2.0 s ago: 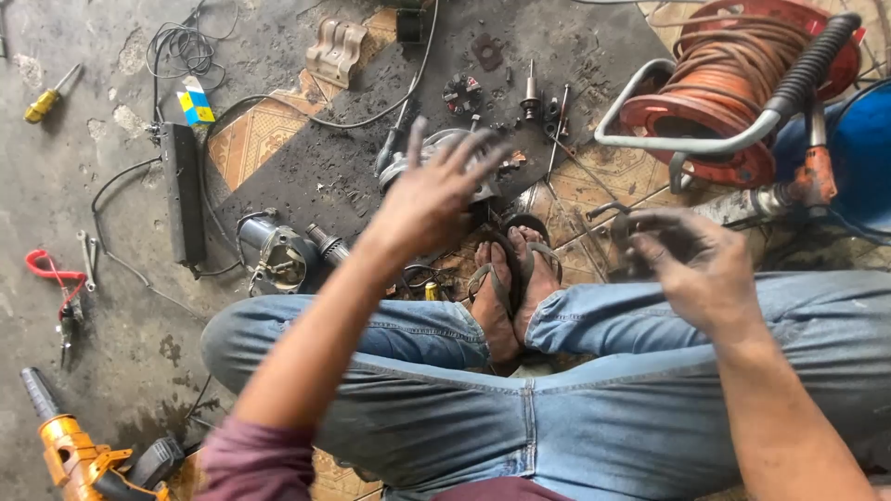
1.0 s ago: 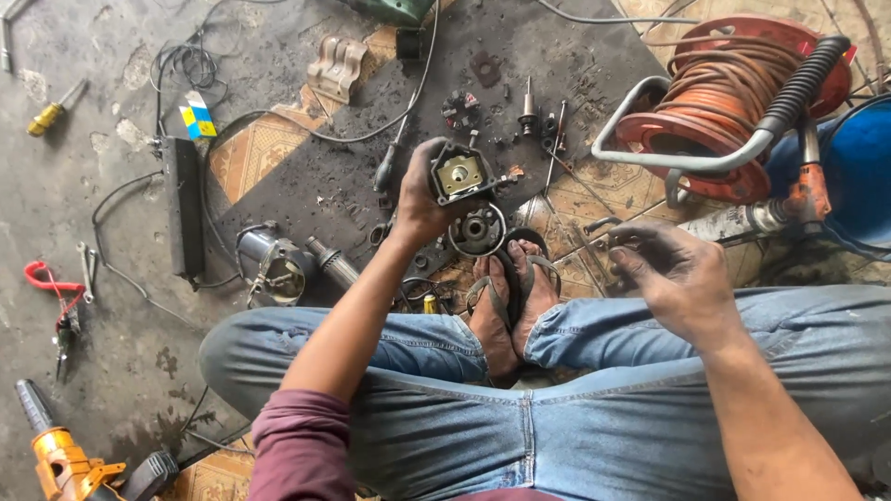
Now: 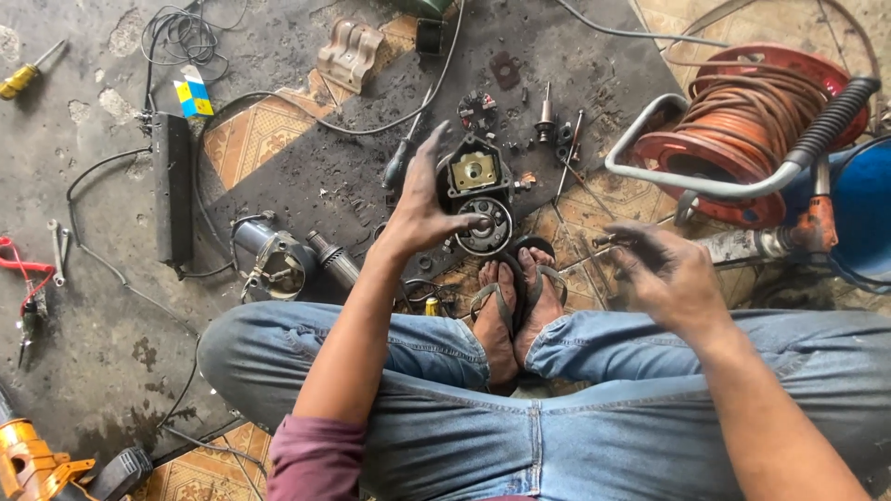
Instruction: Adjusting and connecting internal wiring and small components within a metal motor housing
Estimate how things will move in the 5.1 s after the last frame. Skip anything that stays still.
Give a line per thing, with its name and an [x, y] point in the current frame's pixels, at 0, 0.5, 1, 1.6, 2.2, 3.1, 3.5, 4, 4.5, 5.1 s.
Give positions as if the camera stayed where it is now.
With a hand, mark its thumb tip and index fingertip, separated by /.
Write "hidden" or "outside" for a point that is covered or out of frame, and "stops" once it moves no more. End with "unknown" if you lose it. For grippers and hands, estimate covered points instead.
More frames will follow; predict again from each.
copper terminal bolt: [604, 241] [488, 162] [494, 181] [480, 174] [479, 171] stops
left hand: [488, 222]/[443, 123] [484, 215]/[470, 175] [484, 201]/[485, 171] [468, 184]/[468, 179] [454, 177]/[463, 174] [466, 183]/[472, 172] [459, 179]/[460, 171] [467, 180]/[461, 167] [470, 179]/[465, 170] [471, 172]/[465, 172]
right hand: [614, 259]/[608, 230] [510, 189]/[500, 166] [496, 193]/[492, 163] [560, 166]/[559, 137] [514, 175]/[505, 159] [505, 172]/[503, 153] stops

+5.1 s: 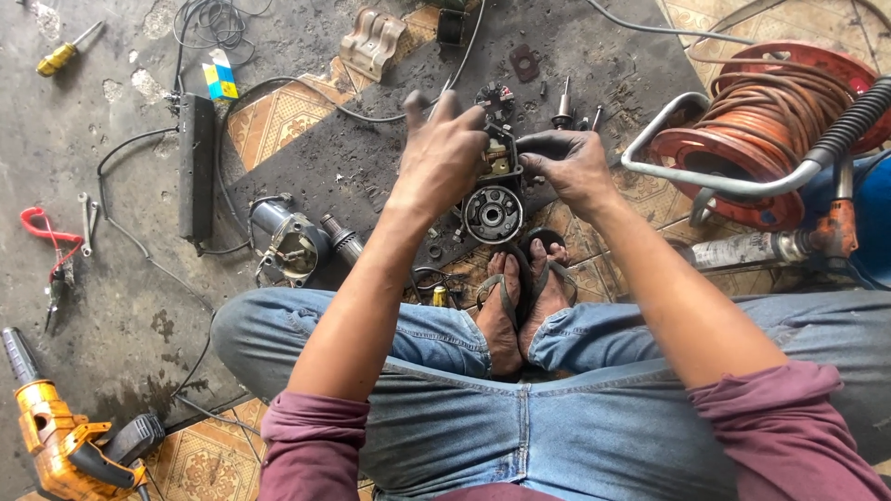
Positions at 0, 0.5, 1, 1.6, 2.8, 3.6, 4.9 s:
left hand: [484, 159]/[478, 159] [481, 169]/[477, 153] [481, 170]/[474, 158] [483, 169]/[477, 155] [483, 170]/[479, 155] [485, 161]/[483, 146] [473, 158]/[471, 135]
right hand: [518, 162]/[519, 140] [518, 151]/[516, 140] [509, 155]/[513, 140] [519, 151]/[512, 136] [515, 154]/[514, 137] [514, 155]/[514, 139] [497, 170]/[494, 136]

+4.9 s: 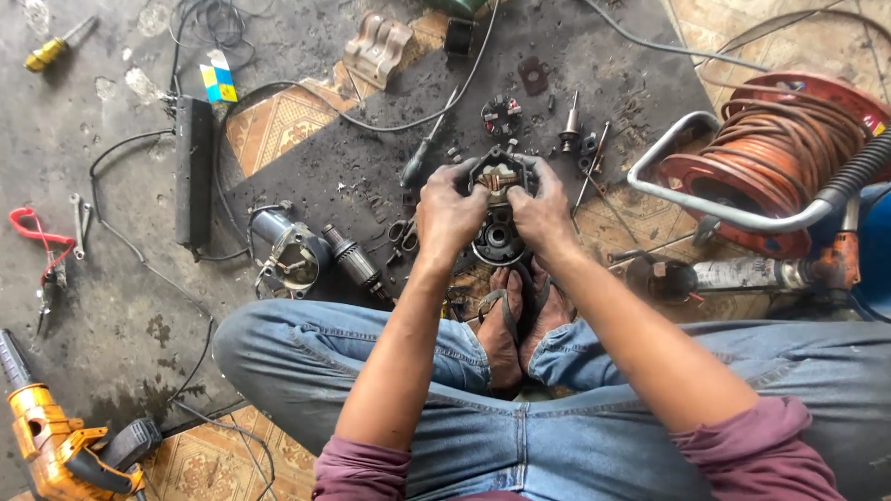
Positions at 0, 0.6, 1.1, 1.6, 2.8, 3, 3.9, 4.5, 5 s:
left hand: [482, 189]/[479, 163] [483, 190]/[475, 163] [476, 190]/[472, 162] [481, 196]/[473, 165] [480, 184]/[476, 165] [480, 185]/[477, 164] [482, 205]/[467, 179] [486, 207]/[453, 178] [481, 199]/[452, 176]
right hand: [505, 198]/[503, 162] [488, 193]/[525, 153] [506, 196]/[511, 182] [503, 196]/[504, 176] [501, 203]/[500, 168] [508, 203]/[501, 168] [500, 206]/[532, 174] [511, 197]/[525, 169] [501, 187]/[499, 149]

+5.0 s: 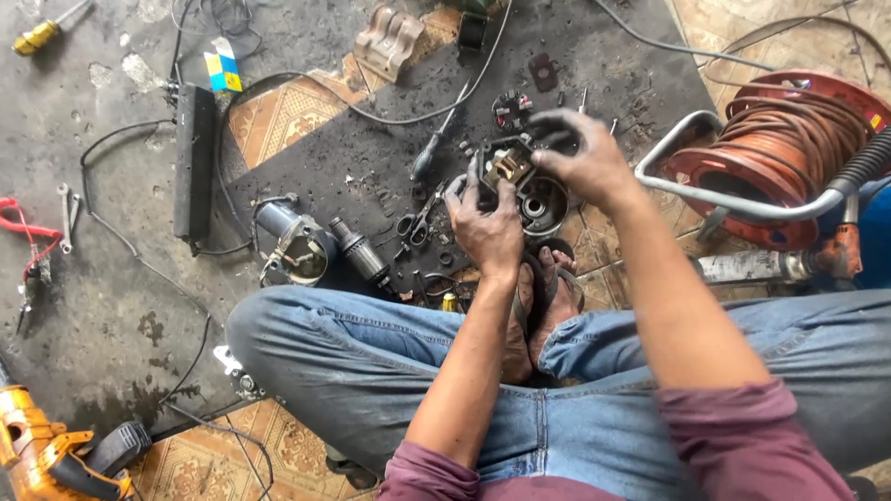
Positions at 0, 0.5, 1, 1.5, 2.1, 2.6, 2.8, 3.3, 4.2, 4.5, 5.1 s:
copper terminal bolt: [512, 166] [508, 163] [510, 161] [507, 158] [511, 165] [511, 166] [507, 165] [505, 160] [526, 173] stops
left hand: [504, 187]/[474, 163] [503, 179]/[473, 157] [495, 181]/[475, 151] [496, 180]/[475, 148] [500, 177]/[473, 147] [500, 184]/[475, 155] [495, 185]/[473, 155] [490, 173]/[473, 146] [557, 194]/[521, 170] [550, 190]/[524, 174] [558, 187]/[527, 175]
right hand: [528, 173]/[526, 135] [520, 148]/[517, 132] [512, 171]/[517, 135] [516, 166]/[515, 137] [542, 131]/[536, 131] [527, 127]/[527, 131] [527, 122]/[529, 132] [534, 135]/[527, 142] [554, 165]/[548, 158] stops

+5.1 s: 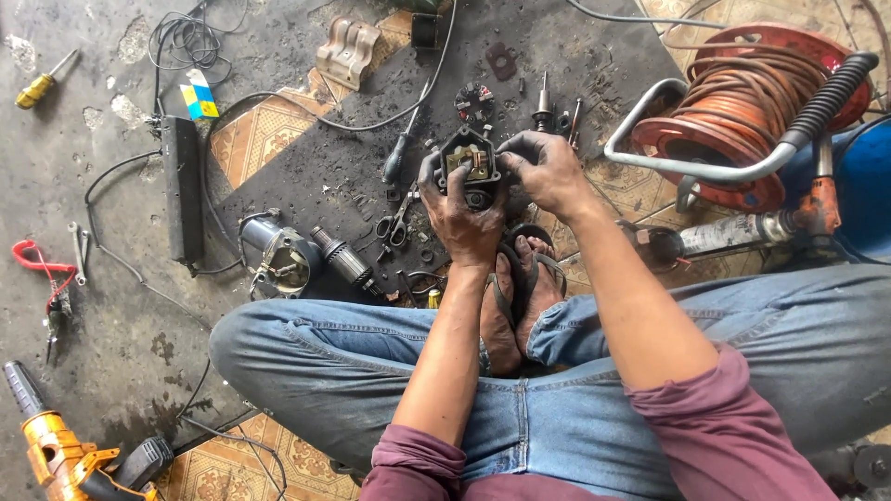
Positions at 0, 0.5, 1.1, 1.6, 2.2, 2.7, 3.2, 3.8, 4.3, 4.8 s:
left hand: [505, 174]/[471, 165] [453, 166]/[438, 132] [461, 161]/[450, 138] [458, 169]/[450, 139] [456, 161]/[446, 136] [393, 223]/[389, 215] [402, 230]/[404, 225] [507, 188]/[462, 163] [503, 188]/[472, 160] [494, 182]/[469, 165]
right hand: [505, 156]/[497, 150] [500, 163]/[498, 145] [502, 162]/[498, 149] [500, 159]/[499, 150] [595, 111]/[591, 98] [559, 151]/[570, 145] [553, 156]/[564, 134] [559, 134]/[565, 113] [548, 156]/[547, 118] [561, 146]/[569, 115]

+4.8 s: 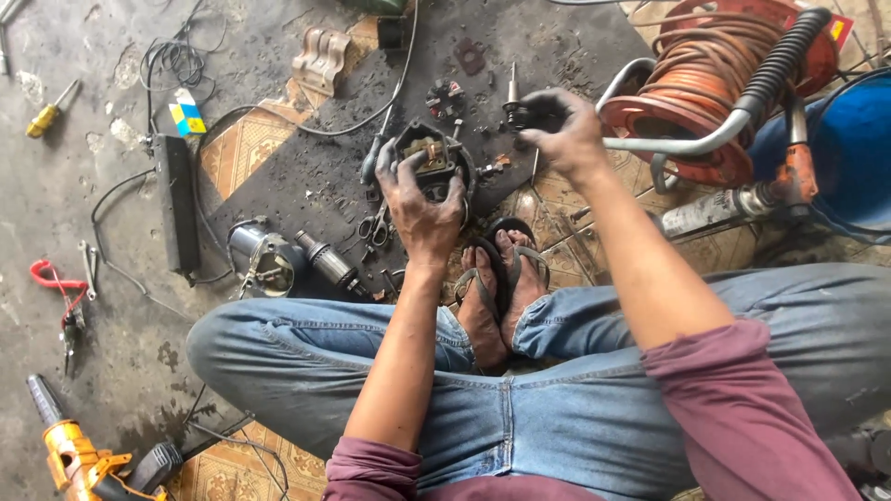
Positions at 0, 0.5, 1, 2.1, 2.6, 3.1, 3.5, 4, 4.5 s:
black ring washer: [518, 118] [529, 170] [526, 160] hidden hidden hidden hidden hidden hidden
small metal nut: hidden hidden [552, 121] [493, 134] [472, 146] [459, 146] [461, 143] [461, 135] [489, 120]
left hand: [453, 173]/[426, 157] [460, 160]/[427, 155] [457, 159]/[425, 153] [463, 160]/[429, 155] [463, 167]/[428, 155] [464, 167]/[430, 155] [466, 191]/[407, 159] [380, 185]/[390, 177] [383, 176]/[388, 177]
right hand: [520, 133]/[525, 101] [533, 185]/[523, 168] [556, 120]/[548, 106] [496, 133]/[499, 119] [480, 154]/[473, 123] [466, 158]/[461, 130] [471, 152]/[465, 132] [459, 145]/[461, 123] [487, 125]/[492, 106]

